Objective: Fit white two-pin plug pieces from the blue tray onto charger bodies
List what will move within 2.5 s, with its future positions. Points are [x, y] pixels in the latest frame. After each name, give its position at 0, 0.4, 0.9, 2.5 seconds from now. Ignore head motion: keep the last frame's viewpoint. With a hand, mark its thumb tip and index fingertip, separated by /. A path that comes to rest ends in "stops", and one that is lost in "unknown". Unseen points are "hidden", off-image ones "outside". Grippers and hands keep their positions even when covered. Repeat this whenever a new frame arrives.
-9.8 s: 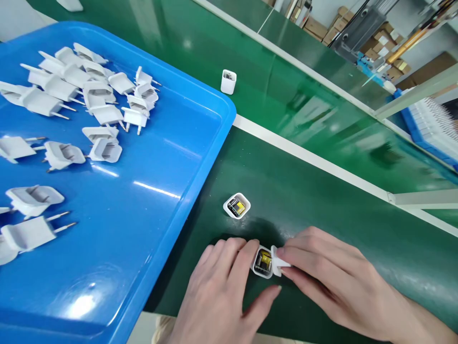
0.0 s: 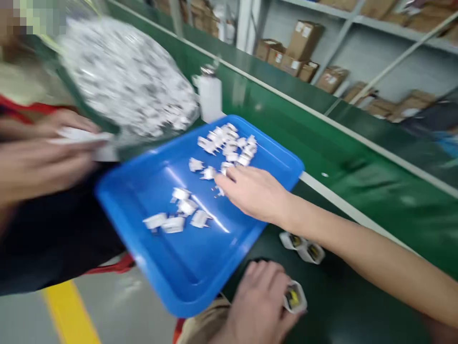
white charger body with circuit board: [294, 297] [303, 291] [303, 297] [312, 304]
white two-pin plug piece: [225, 174] [332, 291] [314, 296] [308, 286]
left hand: [297, 296]/[293, 285] [301, 300]/[302, 283] [300, 290]/[297, 302] [343, 333]/[297, 311]
right hand: [234, 189]/[226, 186] [322, 301]/[327, 288] [311, 297]/[311, 297] outside/[327, 308]

